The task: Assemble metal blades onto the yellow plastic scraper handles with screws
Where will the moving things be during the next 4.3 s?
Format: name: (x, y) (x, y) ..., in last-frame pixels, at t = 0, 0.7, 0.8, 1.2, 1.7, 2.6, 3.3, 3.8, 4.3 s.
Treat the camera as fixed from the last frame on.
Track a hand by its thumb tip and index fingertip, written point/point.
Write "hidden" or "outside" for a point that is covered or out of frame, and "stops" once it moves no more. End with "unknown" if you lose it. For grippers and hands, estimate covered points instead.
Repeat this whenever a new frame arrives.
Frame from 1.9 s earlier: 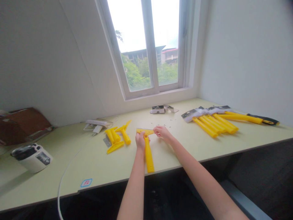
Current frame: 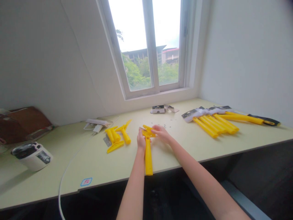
yellow plastic clamp plate: (148, 129) (148, 127) (149, 126) (155, 122) (154, 134) (156, 135) stops
metal scraper blade: (144, 130) (147, 131) (147, 131) (141, 132) (140, 131) (146, 123) (146, 128) stops
left hand: (141, 128)/(146, 132) (145, 130)/(146, 135) (146, 131)/(146, 134) (142, 131)/(142, 134) (138, 130)/(139, 134) (148, 129)/(148, 129) (145, 129)/(148, 130) (142, 130)/(145, 131) (142, 130)/(144, 131)
right hand: (151, 131)/(151, 132) (152, 128)/(151, 129) (152, 128)/(151, 129) (156, 124)/(155, 125) (152, 128)/(152, 135) (154, 126)/(154, 126) (154, 128)/(153, 129) (153, 128)/(153, 129) (152, 129)/(155, 132)

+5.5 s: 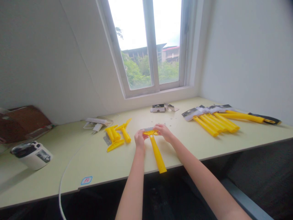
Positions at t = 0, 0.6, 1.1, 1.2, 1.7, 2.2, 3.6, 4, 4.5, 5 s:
yellow plastic clamp plate: (156, 134) (156, 134) (156, 134) (156, 134) (156, 134) (156, 134) (156, 134) (156, 134) (156, 134) (153, 122)
right hand: (154, 129)/(156, 130) (153, 128)/(153, 130) (155, 128)/(156, 130) (154, 128)/(156, 130) (155, 127)/(156, 129) (156, 127)/(158, 129) (156, 133)/(157, 134) (156, 133)/(157, 134) (156, 135)/(156, 134) (157, 122)/(157, 120)

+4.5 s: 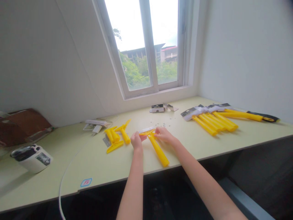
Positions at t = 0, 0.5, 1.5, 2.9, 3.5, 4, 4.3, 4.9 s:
yellow plastic scraper handle: (157, 150) (158, 151) (157, 152) (157, 153) (158, 152) (156, 151) (150, 153) (149, 154)
yellow plastic clamp plate: (155, 134) (152, 122) (147, 131) (146, 133) (147, 133) (148, 131) stops
left hand: (138, 132)/(140, 132) (140, 132)/(142, 132) (140, 132)/(142, 132) (140, 133)/(142, 133) (140, 133)/(143, 132) (150, 130)/(151, 129) (150, 131)/(151, 131) (151, 132)/(152, 133)
right hand: (156, 135)/(156, 134) (156, 122)/(156, 121) (153, 130)/(151, 129) (153, 131)/(150, 130) (152, 132)/(151, 131) (153, 129)/(152, 128) (151, 131)/(151, 129) (152, 132)/(150, 130)

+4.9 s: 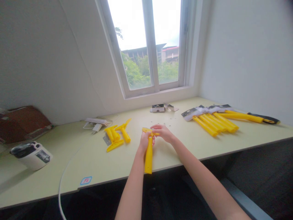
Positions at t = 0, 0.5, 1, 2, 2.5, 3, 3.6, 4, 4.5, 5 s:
metal scraper blade: (147, 129) (150, 130) (152, 131) (154, 131) hidden hidden hidden hidden hidden hidden
right hand: (153, 132)/(151, 129) (152, 131)/(151, 129) (168, 125)/(165, 125) (167, 124)/(164, 125) (152, 131)/(150, 134) stops

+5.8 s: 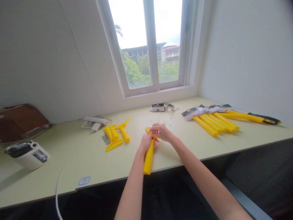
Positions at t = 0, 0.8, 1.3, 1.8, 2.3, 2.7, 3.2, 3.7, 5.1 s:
yellow plastic clamp plate: (150, 133) (150, 133) (150, 133) (152, 133) (151, 132) (151, 132) (149, 131) (151, 131) (150, 126)
metal scraper blade: hidden hidden hidden (152, 130) hidden hidden hidden hidden (150, 123)
right hand: (154, 131)/(151, 134) (154, 132)/(150, 135) (154, 132)/(151, 135) (156, 128)/(152, 128) (155, 132)/(154, 132) (155, 132)/(155, 132) (155, 130)/(156, 133) (157, 131)/(159, 133) (159, 123)/(158, 128)

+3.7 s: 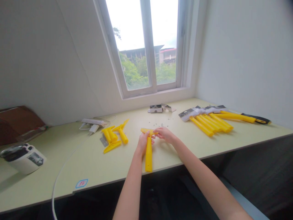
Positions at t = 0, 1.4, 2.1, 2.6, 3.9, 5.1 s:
yellow plastic scraper handle: (149, 152) (146, 154) (149, 128) (152, 128) (145, 143) (147, 148)
yellow plastic clamp plate: (149, 132) (148, 127) (149, 125) (151, 126) (145, 125) (150, 129)
right hand: (154, 132)/(156, 134) (156, 124)/(155, 129) (156, 124)/(154, 126) (156, 127)/(160, 128) (168, 123)/(166, 123) (150, 127)/(149, 127)

